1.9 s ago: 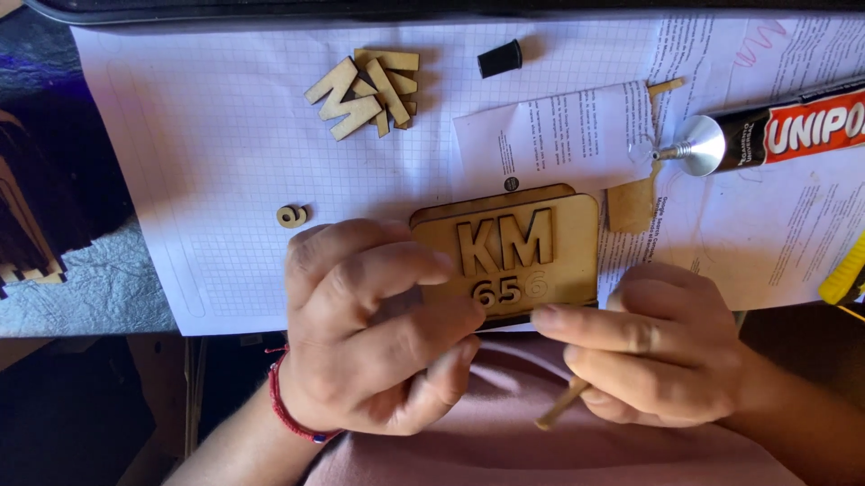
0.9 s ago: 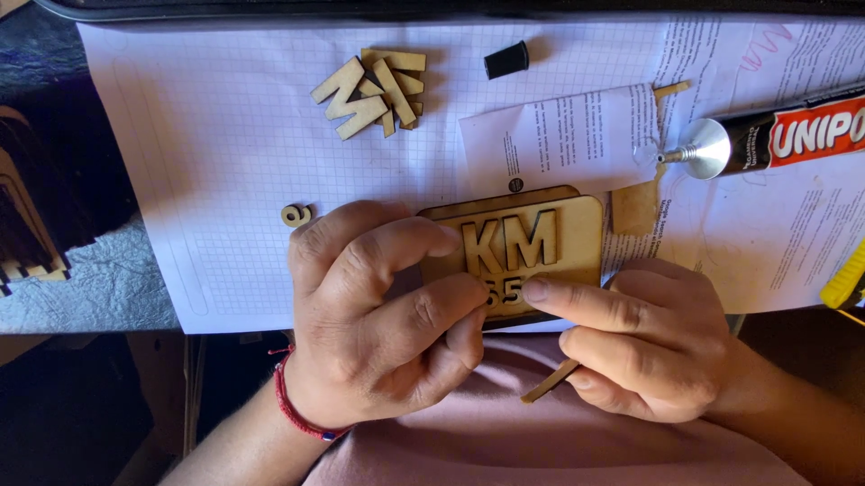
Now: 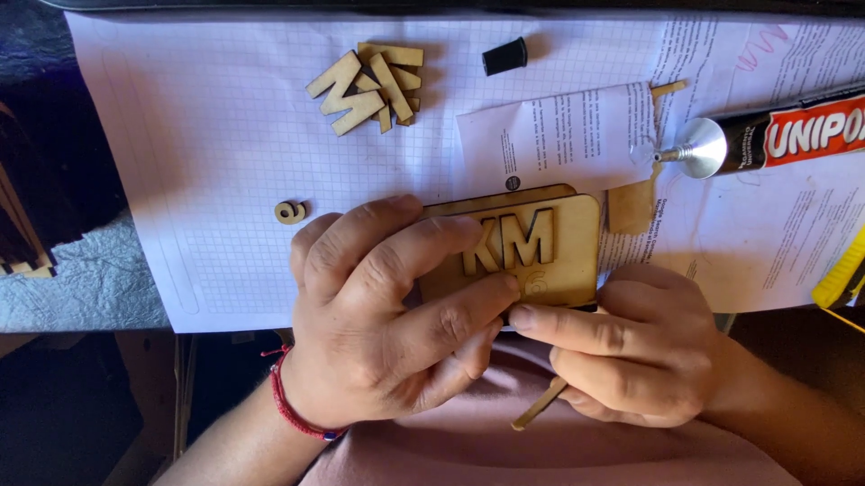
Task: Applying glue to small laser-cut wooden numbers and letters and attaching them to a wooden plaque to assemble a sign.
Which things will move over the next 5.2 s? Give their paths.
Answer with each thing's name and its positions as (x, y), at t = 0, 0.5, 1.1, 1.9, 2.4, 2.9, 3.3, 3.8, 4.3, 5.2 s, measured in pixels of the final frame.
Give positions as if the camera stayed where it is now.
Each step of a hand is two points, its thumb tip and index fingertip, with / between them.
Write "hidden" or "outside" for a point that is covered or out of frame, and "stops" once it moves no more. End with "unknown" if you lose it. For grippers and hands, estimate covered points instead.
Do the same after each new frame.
thin wooden glue stick: (556, 389) (552, 377) (551, 371) (777, 277) (680, 244) (674, 230) (693, 242) (727, 249) (708, 240) (843, 253)
small wooden number 6: (289, 212) (289, 212) (289, 212) (289, 212) (289, 212) (306, 237) (312, 239) (324, 241) (330, 240) (323, 254)
left hand: (491, 318)/(509, 287) (490, 322)/(511, 285) (496, 330)/(514, 285) (249, 262)/(232, 211) (269, 279)/(298, 212) (284, 273)/(306, 239) (296, 276)/(300, 258) (306, 279)/(312, 261) (310, 268)/(317, 256) (303, 293)/(312, 278)
right hand: (572, 386)/(565, 358) (569, 384)/(562, 351) (564, 375)/(561, 347) (784, 284)/(741, 264) (687, 281)/(676, 249) (676, 257)/(670, 224) (701, 275)/(691, 236) (740, 264)/(725, 232) (735, 255)/(703, 220) outside/(786, 267)

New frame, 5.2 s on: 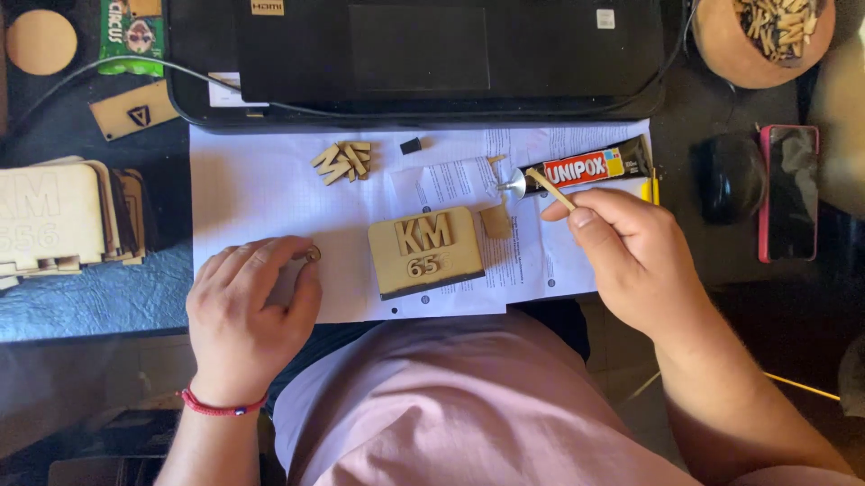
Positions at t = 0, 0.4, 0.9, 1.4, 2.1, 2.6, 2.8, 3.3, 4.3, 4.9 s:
thin wooden glue stick: (562, 200) (570, 190) (640, 161) (589, 258) (513, 308) (508, 310) (508, 315) (511, 314) (515, 323) (528, 317)
small wooden number 6: (312, 254) (323, 262) (330, 268) (415, 286) (442, 304) (444, 307) (447, 308) (451, 308) stops
left hand: (302, 262)/(308, 251) (312, 271)/(320, 261) (320, 281)/(326, 270) (404, 309)/(401, 283) (428, 332)/(432, 292) (435, 340)/(433, 300) (436, 341)/(431, 299) (439, 340)/(434, 299) (445, 338)/(446, 302) (444, 335)/(445, 298)
right hand: (579, 211)/(551, 216) (598, 208)/(574, 179) (667, 180)/(633, 156) (612, 275)/(591, 242) (533, 311)/(516, 293) (529, 300)/(505, 283) (529, 299)/(503, 289) (536, 302)/(516, 289) (540, 299)/(509, 294) (555, 292)/(527, 289)

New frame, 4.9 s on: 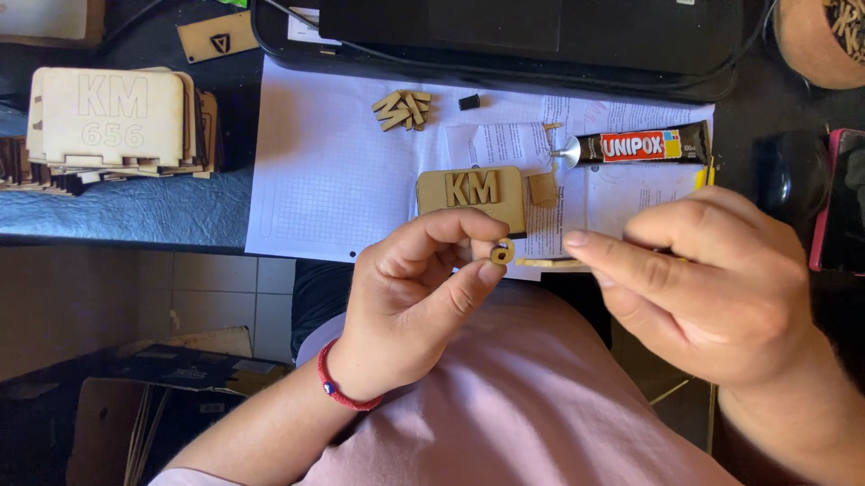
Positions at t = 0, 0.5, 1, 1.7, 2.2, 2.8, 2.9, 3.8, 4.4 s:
thin wooden glue stick: (576, 266) (565, 252) (581, 255) (569, 249) (565, 227) (602, 229) stops
small wooden number 6: (501, 252) (498, 258) (495, 261) (497, 262) (496, 262) (486, 242) (482, 239) (496, 215) (498, 216)
left hand: (494, 268)/(499, 234) (488, 276)/(493, 240) (486, 272)/(474, 234) (484, 272)/(475, 233) (486, 273)/(479, 224) (472, 249)/(486, 230) (465, 246)/(490, 226) (489, 217)/(496, 203) (493, 218)/(493, 204)
right hand: (607, 245)/(580, 237) (596, 237)/(567, 227) (600, 248)/(575, 229) (597, 229)/(568, 228) (590, 214)/(567, 211) (585, 236)/(571, 226) (587, 230)/(574, 219) stops

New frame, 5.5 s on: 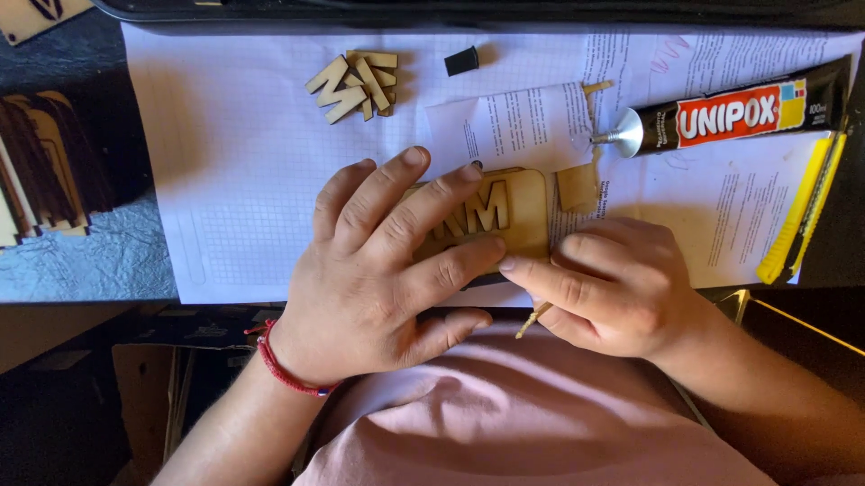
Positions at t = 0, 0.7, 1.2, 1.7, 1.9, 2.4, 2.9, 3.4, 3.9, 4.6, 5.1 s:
thin wooden glue stick: (543, 308) (552, 313) (548, 312) (550, 307) (551, 306) (552, 311) (550, 309) (550, 307) (560, 312) (556, 310) (551, 307)
left hand: (487, 327)/(498, 245) (476, 321)/(487, 235) (481, 311)/(496, 242) (484, 301)/(496, 240) (485, 301)/(496, 239) (483, 300)/(496, 239) (483, 294)/(498, 236) (483, 291)/(495, 236) (490, 303)/(501, 237) (480, 299)/(489, 231) (485, 294)/(507, 235)
right hand: (536, 272)/(506, 260) (533, 292)/(516, 262) (532, 291)/(506, 256) (535, 282)/(508, 256) (533, 285)/(508, 255) (532, 288)/(508, 255) (532, 286)/(507, 256) (531, 286)/(505, 255) (540, 295)/(513, 262) stops

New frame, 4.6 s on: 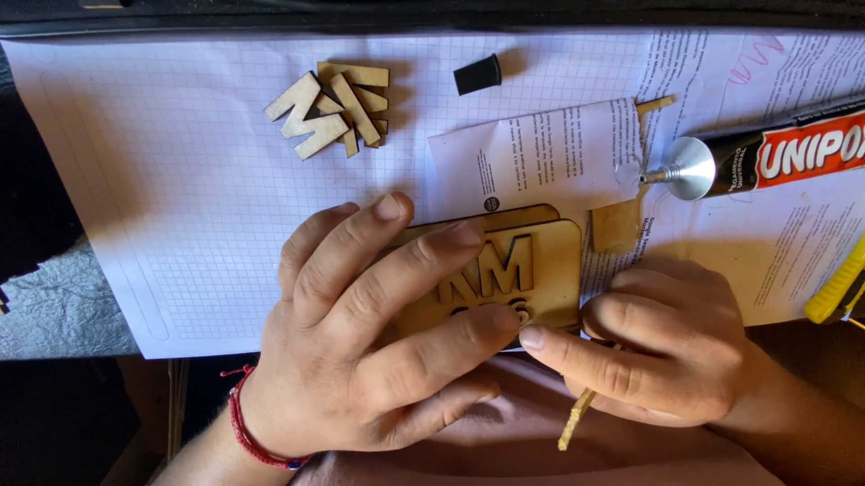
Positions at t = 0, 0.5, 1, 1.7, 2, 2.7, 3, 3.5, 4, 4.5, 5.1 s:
thin wooden glue stick: (585, 398) (579, 392) (585, 399) (579, 400) (577, 400) (578, 417) (580, 414) (593, 418) (583, 408) (585, 410) (575, 421)
left hand: (496, 403)/(507, 314) (502, 393)/(527, 304) (505, 410)/(520, 318) (501, 398)/(525, 319) (509, 414)/(514, 313) (445, 385)/(490, 350) (479, 408)/(527, 304) (465, 395)/(524, 328) (460, 371)/(515, 329) (457, 370)/(513, 330) (421, 396)/(448, 362)

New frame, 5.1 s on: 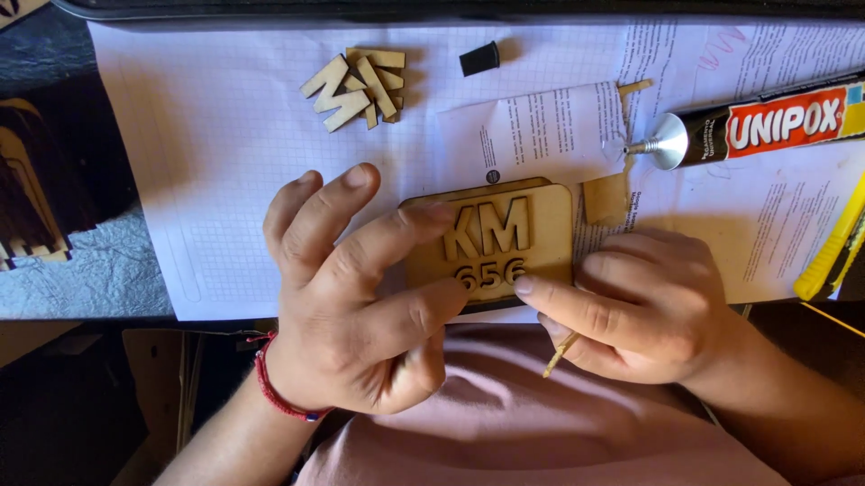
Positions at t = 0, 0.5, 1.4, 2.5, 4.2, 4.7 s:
thin wooden glue stick: (568, 342) (569, 341) (740, 248) (711, 242) stops
left hand: (432, 326)/(456, 311) (434, 331)/(467, 296) (379, 329)/(372, 343) outside unknown
right hand: (548, 318)/(525, 285) (547, 318)/(524, 284) (762, 242)/(742, 244) outside outside outside

